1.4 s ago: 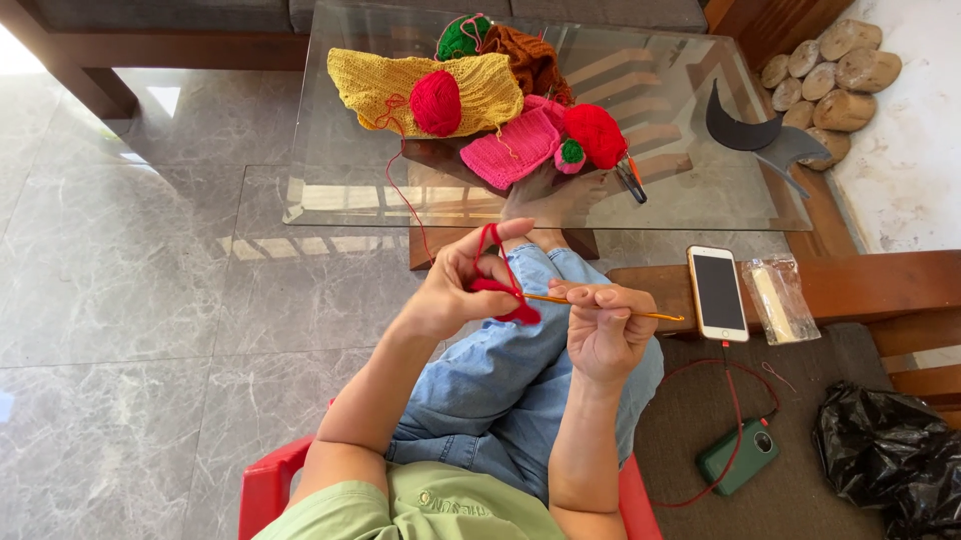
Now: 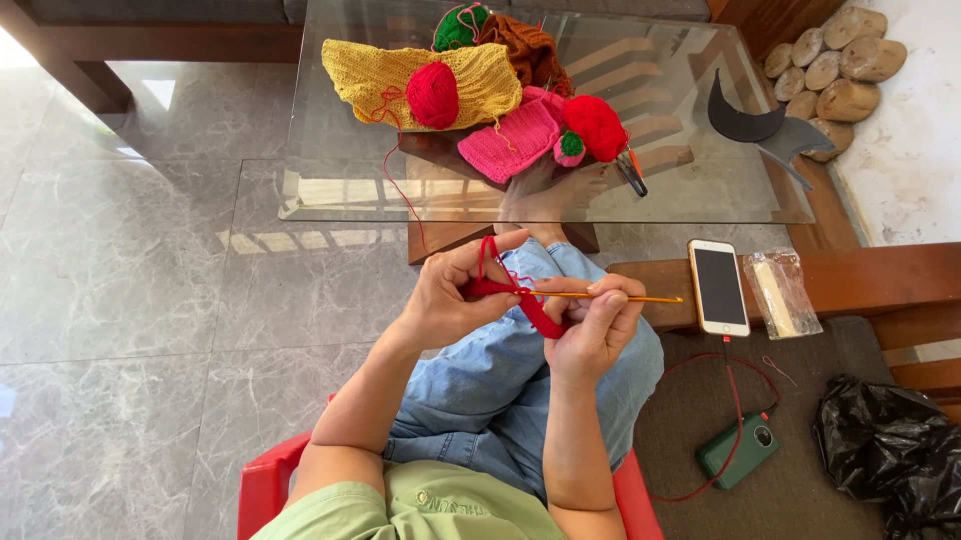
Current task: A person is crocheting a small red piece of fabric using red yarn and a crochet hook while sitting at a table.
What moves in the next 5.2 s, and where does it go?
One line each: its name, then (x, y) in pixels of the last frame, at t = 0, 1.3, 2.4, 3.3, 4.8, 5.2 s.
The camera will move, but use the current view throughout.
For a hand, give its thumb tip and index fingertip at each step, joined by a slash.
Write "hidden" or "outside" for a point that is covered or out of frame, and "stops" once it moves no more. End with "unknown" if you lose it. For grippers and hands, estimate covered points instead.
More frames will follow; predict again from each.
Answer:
orange crochet hook: (601, 295) (577, 316) (590, 278) (562, 297) (568, 302) (572, 296)
small red crochet piece: (522, 303) (527, 289) (556, 298) (534, 297) stops
left hand: (523, 300)/(529, 244) (528, 290)/(514, 216) (471, 232)/(473, 265) (539, 306)/(481, 183) (547, 295)/(513, 203) (533, 294)/(488, 187)
right hand: (626, 296)/(602, 293) (584, 321)/(567, 299) (618, 269)/(597, 274) (575, 306)/(558, 288) (568, 302)/(556, 290) (580, 304)/(563, 285)

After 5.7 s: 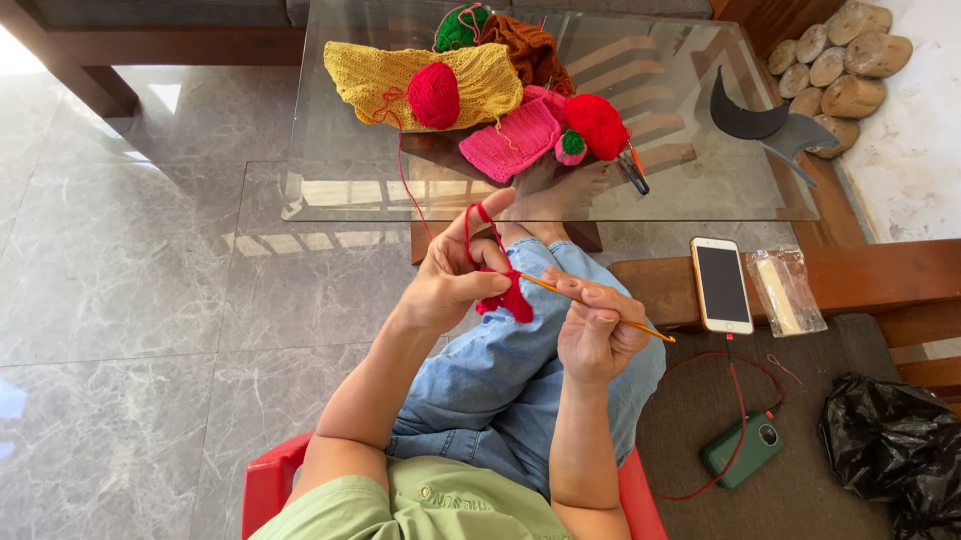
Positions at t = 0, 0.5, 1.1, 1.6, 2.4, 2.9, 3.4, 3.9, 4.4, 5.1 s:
orange crochet hook: (593, 306) (589, 290) (582, 281) (598, 292) (548, 307) (591, 322) (565, 280) (570, 286) (559, 290) (600, 313)
small red crochet piece: (508, 297) (520, 279) (542, 297) (525, 300) (516, 276) (527, 289) (532, 289) (541, 296) (531, 288) (502, 305)
left hand: (513, 287)/(505, 194) (534, 283)/(507, 204) (545, 304)/(537, 225) (522, 300)/(524, 236) (521, 271)/(513, 222) (519, 280)/(514, 230) (539, 291)/(542, 241) (535, 297)/(498, 182) (537, 286)/(483, 184) (509, 293)/(511, 211)
right hand: (608, 314)/(585, 299) (603, 297)/(579, 286) (617, 284)/(592, 277) (625, 287)/(602, 286) (537, 309)/(540, 290) (602, 325)/(583, 312) (590, 276)/(567, 278) (596, 284)/(574, 283) (567, 302)/(554, 281) (612, 310)/(591, 307)

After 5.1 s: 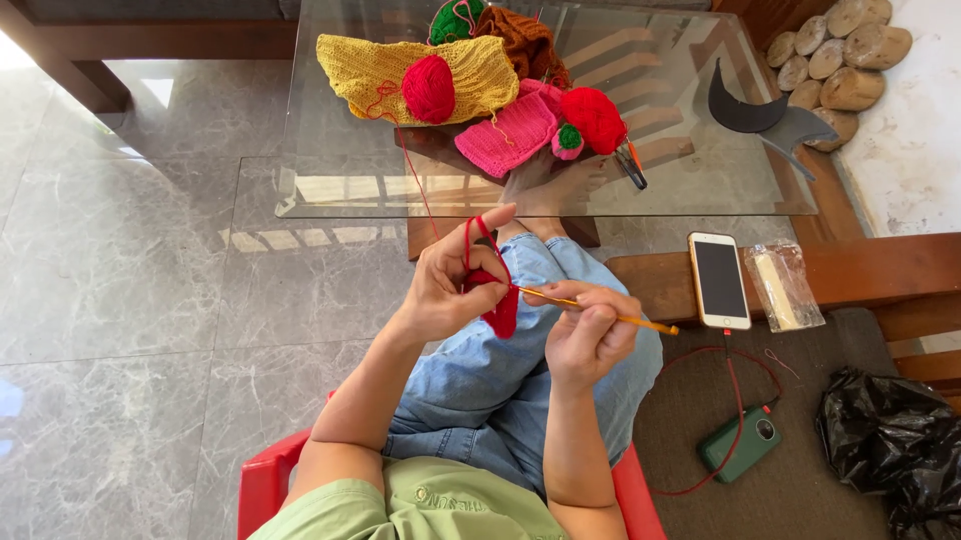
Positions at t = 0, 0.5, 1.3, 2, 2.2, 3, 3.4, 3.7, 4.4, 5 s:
orange crochet hook: (598, 310) (568, 295) (582, 307) (583, 305) (583, 311) (589, 317) (579, 321) (585, 301) (581, 287) (587, 305)
small red crochet piece: (499, 303) (533, 291) (511, 284) (481, 314) (489, 310) (511, 293) (483, 313) (511, 271) (548, 308) (542, 300)
left hand: (506, 291)/(507, 208) (547, 296)/(517, 206) (514, 274)/(494, 200) (487, 289)/(518, 241) (490, 281)/(519, 236) (512, 302)/(519, 229) (477, 302)/(520, 244) (522, 296)/(515, 230) (499, 303)/(485, 182) (537, 303)/(498, 190)
right hand: (610, 308)/(588, 305) (569, 297)/(555, 285) (585, 312)/(568, 293) (603, 311)/(578, 300) (595, 319)/(575, 304) (596, 327)/(577, 311) (591, 331)/(572, 314) (605, 308)/(582, 295) (612, 278)/(588, 283) (610, 314)/(591, 303)

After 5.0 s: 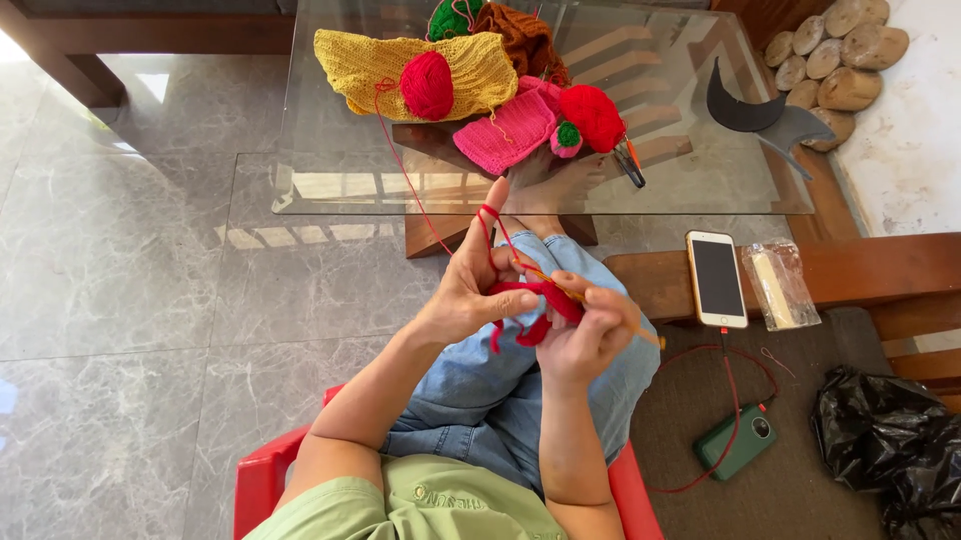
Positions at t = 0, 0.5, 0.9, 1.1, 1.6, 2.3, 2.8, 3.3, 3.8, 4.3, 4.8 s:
orange crochet hook: (589, 303) (592, 284) (599, 292) (599, 296) (539, 296) (596, 298) (548, 289) (587, 299) (583, 314) (573, 288) (552, 284)
small red crochet piece: (544, 299) (529, 298) (527, 298) (527, 296) (511, 278) (525, 292) (507, 269) (504, 280) (492, 290) (537, 287) (507, 281)
left hand: (539, 301)/(500, 187) (528, 308)/(498, 183) (517, 299)/(498, 188) (515, 294)/(499, 189) (523, 285)/(482, 180) (514, 288)/(500, 201) (524, 274)/(501, 200) (515, 279)/(487, 194) (503, 288)/(513, 222) (528, 286)/(520, 208) (539, 278)/(506, 192)
right hand: (611, 313)/(593, 301) (628, 280)/(600, 280) (630, 289)/(604, 287) (622, 292)/(601, 291) (526, 301)/(531, 285) (616, 301)/(594, 298) (536, 288)/(535, 274) (594, 307)/(574, 289) (592, 316)/(572, 304) (586, 293)/(565, 284) (539, 288)/(541, 273)

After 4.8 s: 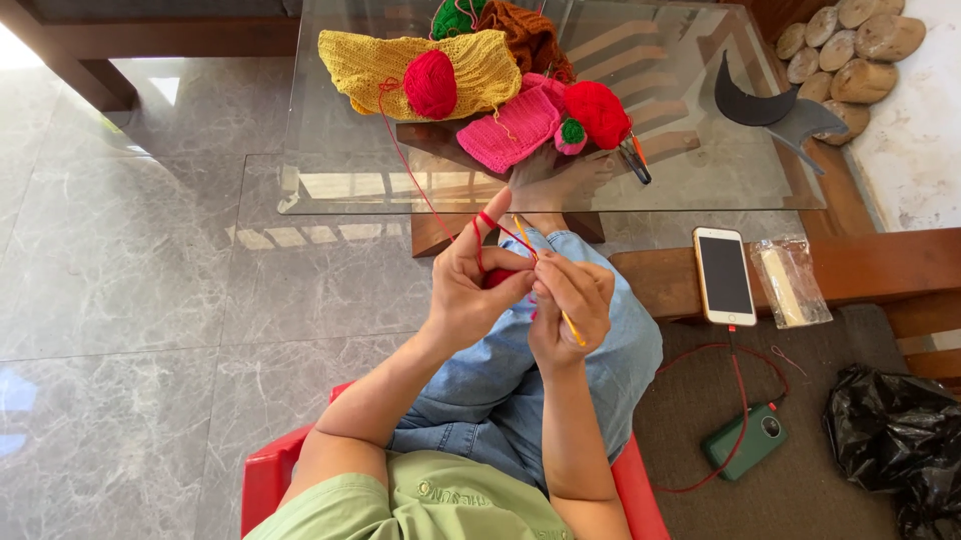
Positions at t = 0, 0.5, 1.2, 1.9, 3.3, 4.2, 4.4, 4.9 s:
orange crochet hook: (550, 282) (576, 302) (568, 313) (564, 332) (560, 320) (573, 312) (606, 293) (591, 286)
small red crochet piece: (505, 279) (508, 275) (514, 296) (479, 303) (512, 290) (508, 276) (504, 260) (502, 262)
left hand: (537, 276)/(504, 190) (510, 272)/(492, 189) (516, 298)/(508, 205) (482, 295)/(512, 215) (516, 286)/(498, 201) (515, 272)/(488, 197) (517, 263)/(490, 195) (512, 261)/(503, 221)
right hand: (537, 286)/(539, 271) (579, 307)/(564, 286) (564, 321)/(552, 304) (562, 346)/(549, 326) (559, 343)/(555, 319) (582, 326)/(572, 305) (618, 300)/(602, 288) (607, 287)/(587, 278)

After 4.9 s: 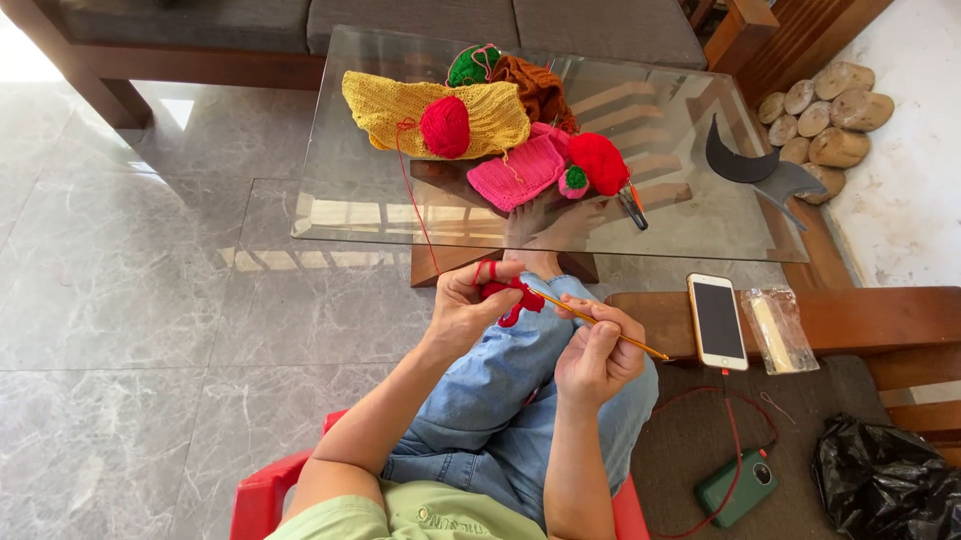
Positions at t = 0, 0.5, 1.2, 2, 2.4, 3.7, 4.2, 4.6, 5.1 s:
orange crochet hook: (598, 324) (599, 325) (590, 328) (514, 389) (529, 384) (486, 375) (522, 391) (519, 375) (496, 394)
small red crochet piece: (514, 297) (515, 302) (512, 310) (470, 361) (473, 383) (428, 389) (442, 400) (449, 394) (455, 402)
left hand: (523, 296)/(516, 258) (525, 296)/(522, 274) (523, 310)/(520, 293) (477, 366)/(420, 274) (434, 331)/(403, 258) (422, 400)/(421, 306) (431, 398)/(442, 323) (441, 403)/(450, 317) (464, 409)/(455, 312)
right hand: (613, 325)/(594, 316) (610, 325)/(589, 317) (599, 325)/(581, 318) (501, 375)/(500, 362) (538, 382)/(518, 372) (503, 370)/(481, 365) (531, 386)/(514, 382) (530, 371)/(511, 370) (490, 391)/(481, 379)

